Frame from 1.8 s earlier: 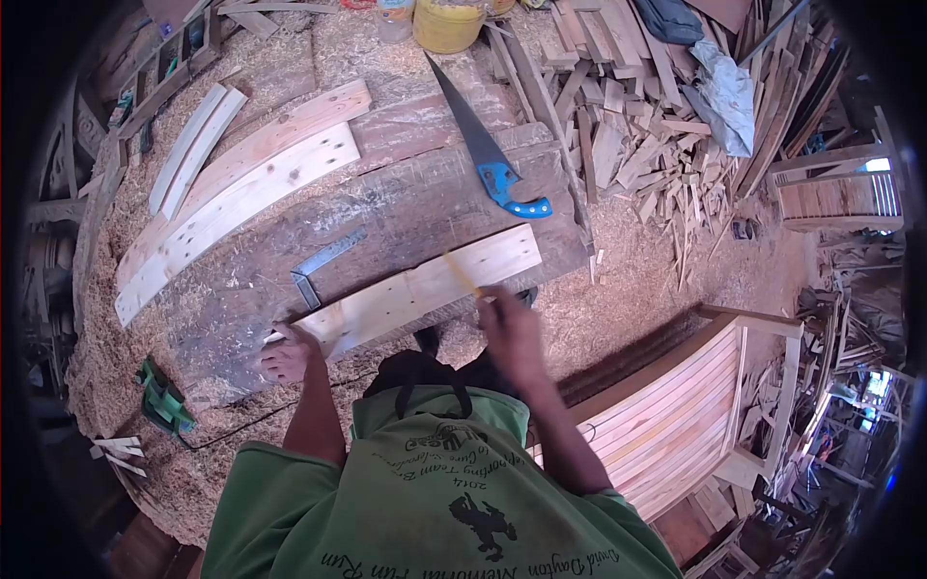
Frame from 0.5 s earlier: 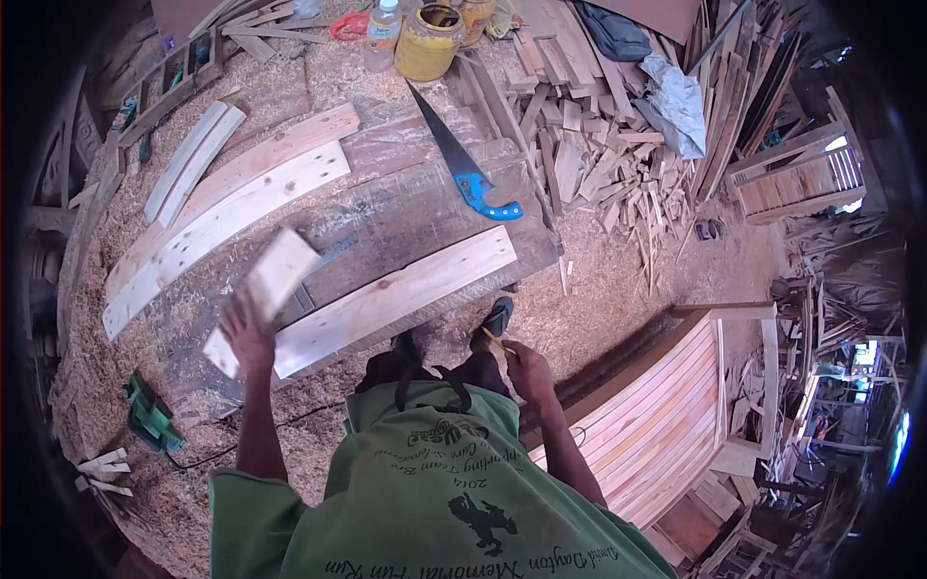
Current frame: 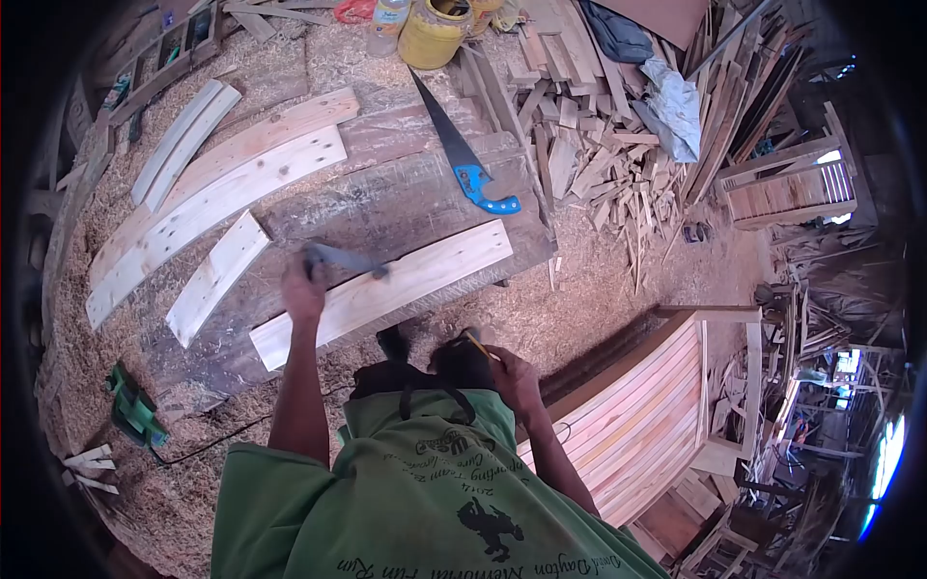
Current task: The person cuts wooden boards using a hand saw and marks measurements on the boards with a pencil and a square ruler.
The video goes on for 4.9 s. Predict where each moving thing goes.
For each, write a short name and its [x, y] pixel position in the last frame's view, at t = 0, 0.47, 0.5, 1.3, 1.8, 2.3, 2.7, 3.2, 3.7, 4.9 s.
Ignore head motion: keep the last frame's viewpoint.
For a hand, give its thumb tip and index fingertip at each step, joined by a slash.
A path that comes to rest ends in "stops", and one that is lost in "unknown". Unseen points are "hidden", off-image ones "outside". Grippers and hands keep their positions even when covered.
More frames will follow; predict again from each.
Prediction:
yellow pencil: [482, 349] [492, 341] [494, 341] [409, 273] [442, 334] [753, 450] hidden hidden hidden hidden
hand saw with blue handle: [459, 153] [459, 153] [459, 153] [459, 153] [459, 153] [459, 153] [459, 153] [456, 150] [527, 173] [559, 185]
metal try square: [336, 258] [387, 283] [388, 283] [391, 286] [391, 288] [281, 237] stops
medium-length pale wooden board: [382, 292] [382, 292] [382, 292] [382, 292] [382, 292] [393, 286] [395, 283] [408, 280] [496, 210] [529, 174]
left hand: [322, 268]/[307, 257] [367, 275]/[363, 253] [368, 275]/[363, 253] [383, 276]/[367, 254] [380, 275]/[364, 254] [385, 317]/[360, 267] [382, 319]/[361, 266] [386, 317]/[369, 267] [497, 235]/[485, 189] [529, 150]/[506, 140]
right hand: [491, 361]/[490, 347] [507, 352]/[503, 341] [507, 353]/[503, 342] [426, 303]/[419, 276] [464, 345]/[456, 331] [741, 426]/[726, 431] [794, 399]/[792, 395] [492, 191]/[501, 176] [582, 194]/[586, 187] [602, 198]/[592, 193]

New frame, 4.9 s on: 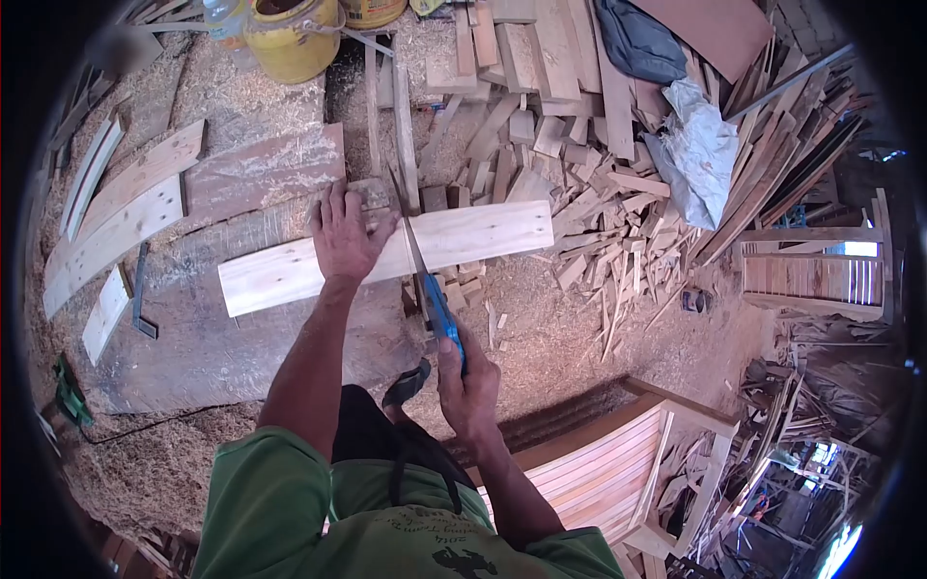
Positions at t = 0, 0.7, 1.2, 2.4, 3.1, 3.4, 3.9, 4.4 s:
hand saw with blue handle: [426, 279] [411, 228] [405, 210] [411, 234] [421, 277] [415, 253] [417, 251] [412, 239]
left hand: [393, 215]/[359, 197] [393, 215]/[359, 203] [391, 213]/[359, 202] [376, 205]/[358, 206] stops
right hand: [447, 343]/[451, 319] [441, 289]/[440, 280] [424, 256]/[426, 251] [429, 278]/[431, 277] [448, 340]/[450, 332] [433, 303]/[437, 295] [436, 301]/[438, 295] [435, 290]/[433, 293]

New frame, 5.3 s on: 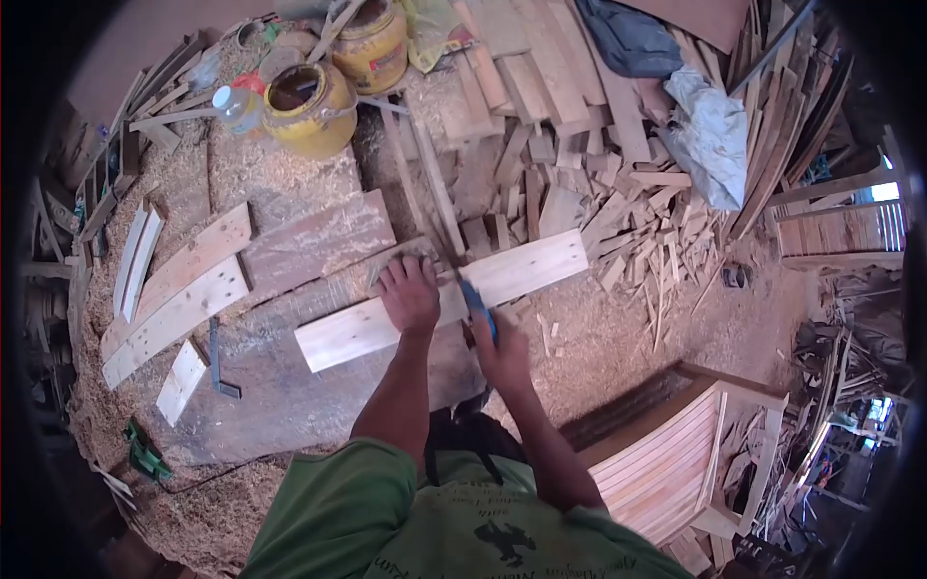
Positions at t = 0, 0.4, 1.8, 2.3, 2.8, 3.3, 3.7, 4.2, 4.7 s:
hand saw with blue handle: [466, 288] [460, 274] [478, 325] [477, 323] [477, 322] [480, 327] [499, 368] [494, 364] [496, 361]
right hand: [485, 330]/[488, 322] [477, 307]/[483, 304] [500, 365]/[506, 358] [504, 370]/[506, 361] [502, 371]/[507, 361] [500, 373]/[504, 362] [523, 413]/[524, 401] stops

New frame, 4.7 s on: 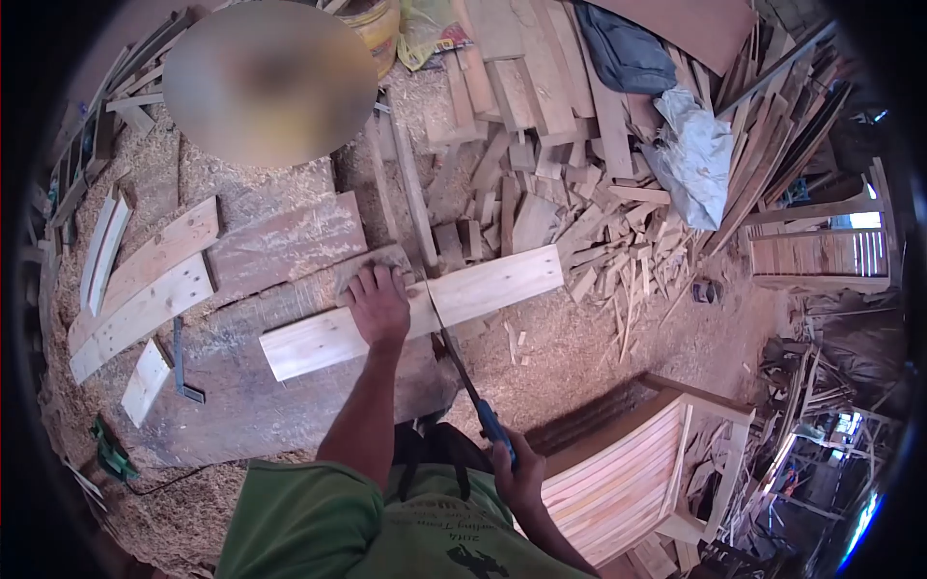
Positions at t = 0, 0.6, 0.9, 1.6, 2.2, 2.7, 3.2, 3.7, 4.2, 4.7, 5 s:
hand saw with blue handle: [466, 379] [443, 323] [460, 367] [444, 324] [432, 292] [432, 295] [433, 294] [436, 304] [433, 297] [437, 305] [471, 391]
right hand: [492, 433]/[494, 416] [463, 369]/[469, 365] [484, 415]/[489, 403] [463, 368]/[467, 366] [446, 334]/[451, 332] [450, 340]/[453, 336] [448, 337]/[451, 338] [451, 352]/[457, 343] [443, 333]/[449, 332] [448, 343]/[454, 334] [484, 428]/[492, 409]

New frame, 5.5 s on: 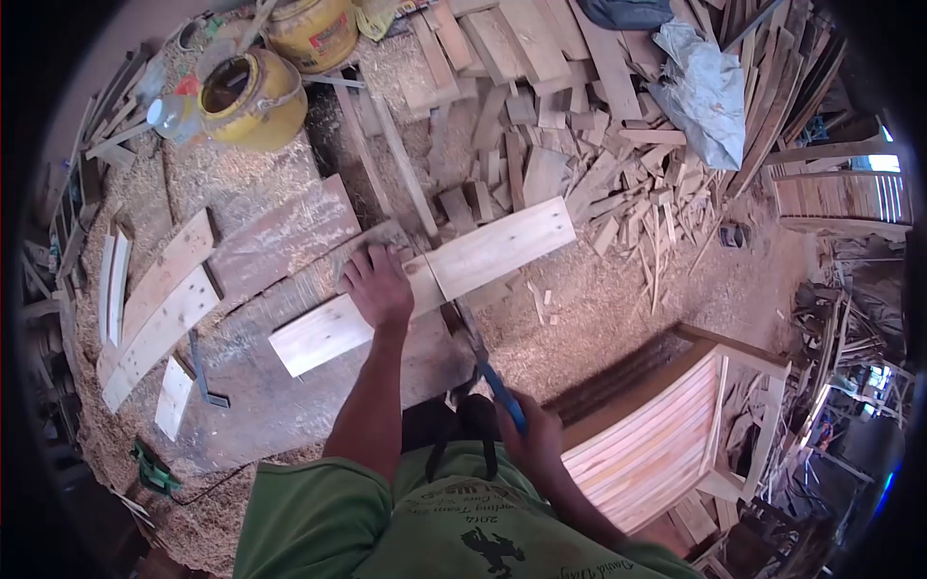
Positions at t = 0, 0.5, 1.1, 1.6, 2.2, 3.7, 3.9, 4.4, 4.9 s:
hand saw with blue handle: [479, 356] [478, 354] [450, 305] [453, 316] [447, 302] [336, 343] [315, 352] [287, 268] [275, 262]
medium-length pale wooden board: [422, 282] [421, 283] [421, 283] [420, 280] hidden [179, 367] [121, 332] [114, 320] [114, 320]
right hand: [497, 400]/[503, 383] [492, 395]/[499, 380] [472, 357]/[477, 343] [474, 365]/[480, 344] [470, 357]/[476, 335] [313, 413]/[327, 399] [290, 408]/[298, 389] [274, 333]/[269, 301] [224, 264]/[242, 239]

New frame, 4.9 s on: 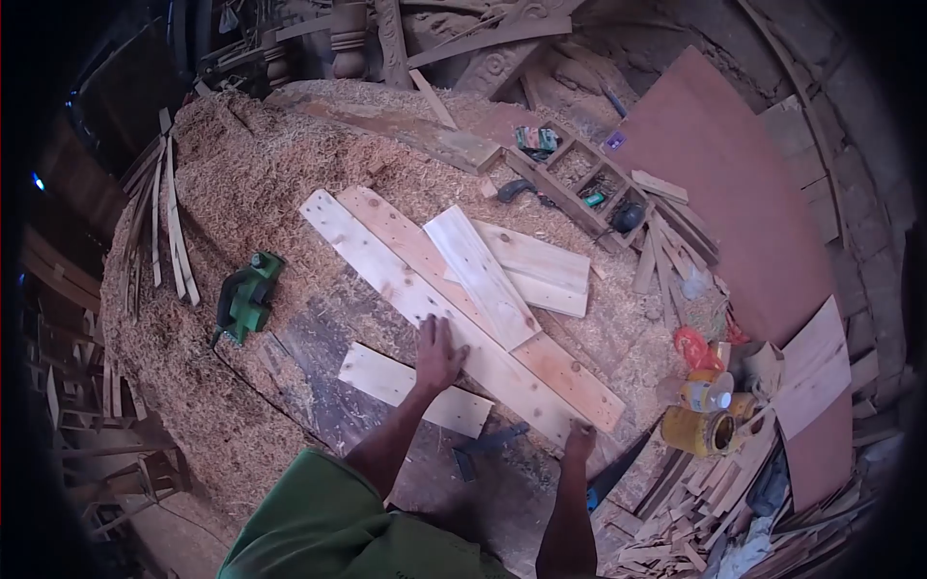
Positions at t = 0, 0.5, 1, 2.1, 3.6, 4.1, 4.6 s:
short pale wooden board: [414, 389] [414, 389] [414, 389] [414, 389] [419, 481] [400, 462] [404, 450]
long pale board with nail holes: [439, 318] [427, 377] [412, 418] [505, 527] [482, 516] stops
left hand: [464, 349]/[437, 317] [371, 323]/[389, 324] [342, 425]/[407, 399] [499, 569]/[536, 551] [404, 453]/[386, 417] [359, 421]/[355, 402] [361, 406]/[362, 402]
right hand: [571, 420]/[586, 422] [553, 526]/[560, 515] outside/[546, 574] outside [464, 532]/[482, 524] [446, 522]/[462, 513] [458, 518]/[470, 510]

